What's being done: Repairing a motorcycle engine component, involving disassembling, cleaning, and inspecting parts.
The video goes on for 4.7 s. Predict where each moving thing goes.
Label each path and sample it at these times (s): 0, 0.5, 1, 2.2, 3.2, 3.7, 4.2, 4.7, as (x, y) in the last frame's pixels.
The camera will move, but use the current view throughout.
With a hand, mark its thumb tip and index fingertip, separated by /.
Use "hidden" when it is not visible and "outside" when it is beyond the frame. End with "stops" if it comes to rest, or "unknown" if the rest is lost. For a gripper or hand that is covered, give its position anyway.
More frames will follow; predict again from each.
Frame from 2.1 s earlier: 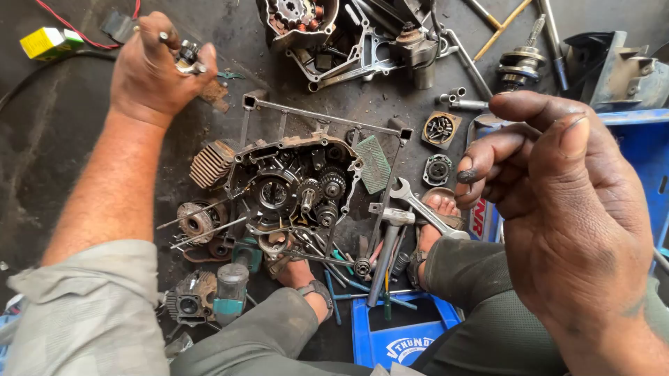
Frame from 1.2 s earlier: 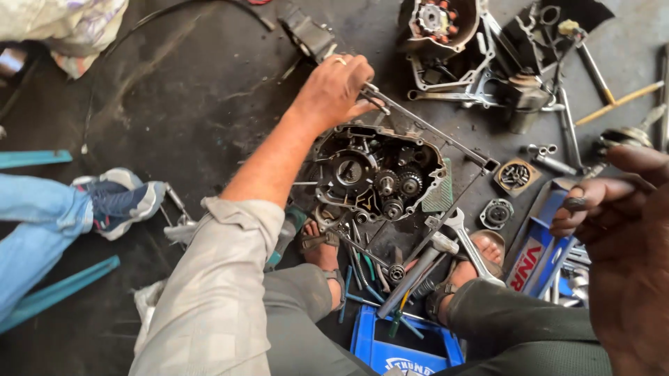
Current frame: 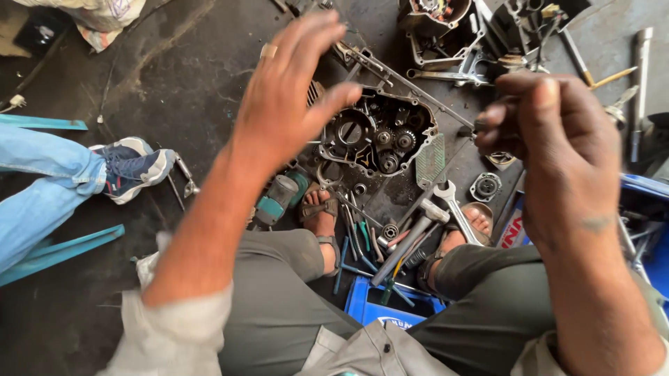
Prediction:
blue plastic crate stool with white logo: (392, 308) (392, 308) (392, 308) (392, 308) (392, 308) (392, 308) (408, 292) (421, 289)
left hand: (361, 97)/(341, 34) (397, 266)/(388, 210) (388, 248)/(376, 215) (377, 230)/(364, 189) (377, 224)/(365, 189) (371, 221)/(355, 195) (369, 234)/(356, 201) (360, 234)/(348, 204)
right hand: (548, 87)/(510, 94) (498, 114)/(480, 108) (435, 165)/(452, 118) (457, 213)/(461, 152) (468, 205)/(468, 143) (464, 202)/(461, 150) (409, 299)/(403, 266) (411, 314)/(407, 313)

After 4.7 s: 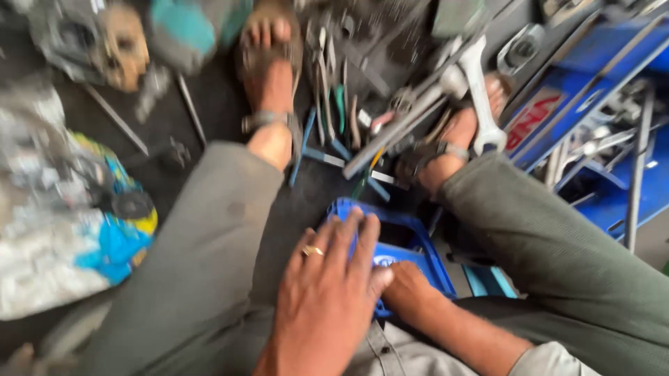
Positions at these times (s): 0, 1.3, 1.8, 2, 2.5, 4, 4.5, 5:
blue plastic crate stool with white logo: (392, 251) (391, 342) (391, 342) (391, 342) (391, 342) (391, 342) (391, 342) hidden
grey-brown cloth rag: hidden hidden hidden hidden hidden (569, 218) (516, 303) outside
left hand: (391, 279)/(373, 222) (427, 298)/(420, 264) (411, 309)/(404, 278) (391, 302)/(381, 275) outside outside outside outside
right hand: (385, 287)/(379, 283) (415, 366)/(420, 336) (405, 361)/(409, 331) (416, 359)/(417, 317) (467, 365)/(435, 329) (567, 234)/(578, 223) unknown

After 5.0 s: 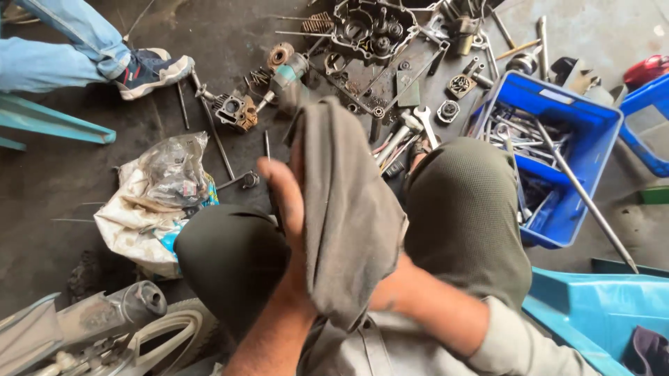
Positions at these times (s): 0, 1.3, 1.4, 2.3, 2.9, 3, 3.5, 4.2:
grey-brown cloth rag: (345, 209) (378, 214) (375, 193) (380, 202) (393, 195) (376, 215) (363, 208) (373, 207)
left hand: (276, 180)/(340, 138) (330, 190)/(333, 147) (359, 190)/(344, 158) (336, 202)/(386, 192) (403, 252)/(392, 225) (363, 244)/(358, 188) (376, 259)/(379, 167) (380, 199)/(357, 174)
right hand: (642, 131)/(618, 124) (365, 196)/(354, 169) (355, 218)/(351, 182) (350, 244)/(344, 214) (409, 196)/(405, 185) (365, 221)/(372, 188) (390, 198)/(381, 165) (445, 169)/(387, 156)

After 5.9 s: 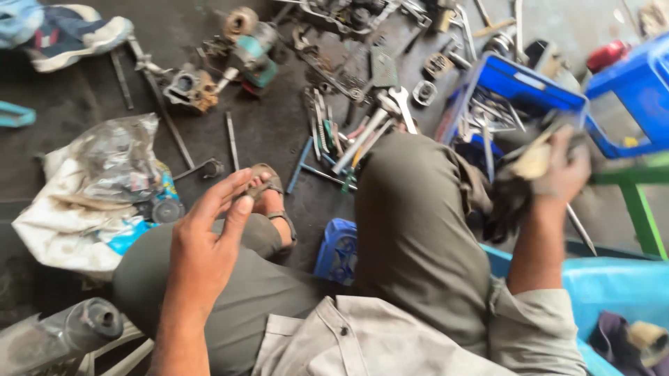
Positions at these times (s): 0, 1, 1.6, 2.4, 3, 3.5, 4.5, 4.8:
finned engine cylinder block: hidden outside outside outside outside (317, 154) (288, 172) (297, 184)
left hand: (248, 199)/(242, 173) (209, 29)/(192, 6) outside (260, 13)/outside outside (304, 209)/(264, 162) (284, 204)/(254, 165) (279, 193)/(268, 174)
right hand: (564, 129)/(554, 142) (427, 93)/(420, 72) (372, 191)/(356, 175) (391, 240)/(386, 219) (384, 191)/(374, 145) (336, 220)/(310, 137) (315, 201)/(296, 134) (318, 200)/(325, 169)

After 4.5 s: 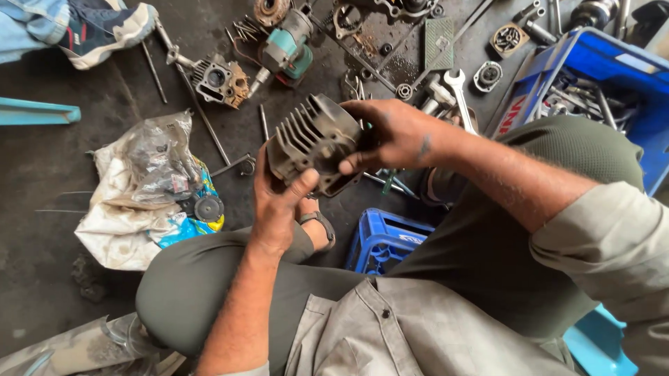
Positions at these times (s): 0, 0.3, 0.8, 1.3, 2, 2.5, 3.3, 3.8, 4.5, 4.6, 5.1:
finned engine cylinder block: (316, 144) (329, 155) (320, 166) (312, 157) (308, 154) (306, 148) stops
green-handled screwdriver: hidden hidden hidden hidden hidden hidden hidden hidden (353, 155) (351, 149) (377, 155)
left hand: (314, 176)/(290, 137) (311, 166)/(303, 148) (333, 178)/(304, 155) (310, 173)/(304, 147) (308, 172)/(305, 142) (300, 163)/(300, 132) (372, 161)/(360, 155) (373, 166)/(364, 164) (369, 150)/(362, 158) (373, 149)/(366, 161) (402, 144)/(406, 161)
right hand: (343, 176)/(331, 109) (348, 175)/(359, 146) (377, 147)/(376, 86) (403, 133)/(400, 75) (408, 133)/(406, 73) (420, 134)/(424, 78) (438, 132)/(443, 74) (428, 126)/(430, 69) (424, 125)/(429, 68) (429, 132)/(428, 78) (406, 180)/(391, 124)

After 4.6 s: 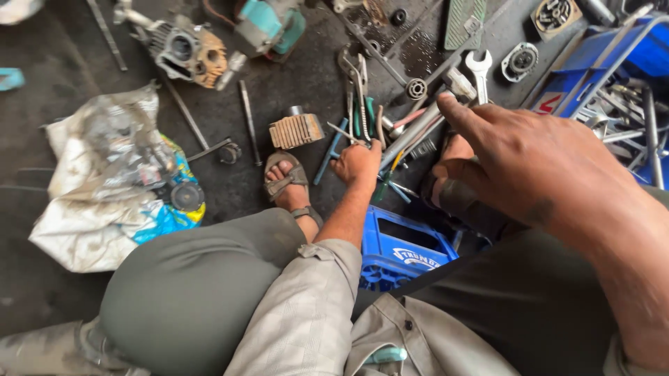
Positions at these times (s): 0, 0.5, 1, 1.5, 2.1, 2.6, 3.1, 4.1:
finned engine cylinder block: (296, 131) (296, 131) (296, 131) (296, 131) (289, 143) (287, 143) (281, 146) (285, 153)
green-handled screwdriver: (349, 138) (378, 177) (379, 182) (397, 180) (386, 175) (326, 179) (326, 179) (337, 177)
left hand: (374, 140)/(366, 151) (409, 161)/(412, 178) (298, 167)/(294, 171) (280, 138)/(283, 148) (305, 142)/(277, 142) (306, 136)/(272, 143) (303, 138)/(272, 144) (311, 157)/(270, 132)
right hand: (446, 173)/(450, 93) (411, 219)/(397, 148) (403, 213)/(395, 181) (423, 206)/(413, 172) (406, 204)/(407, 176) (335, 199)/(335, 178) (334, 205)/(338, 182) (351, 191)/(345, 175)

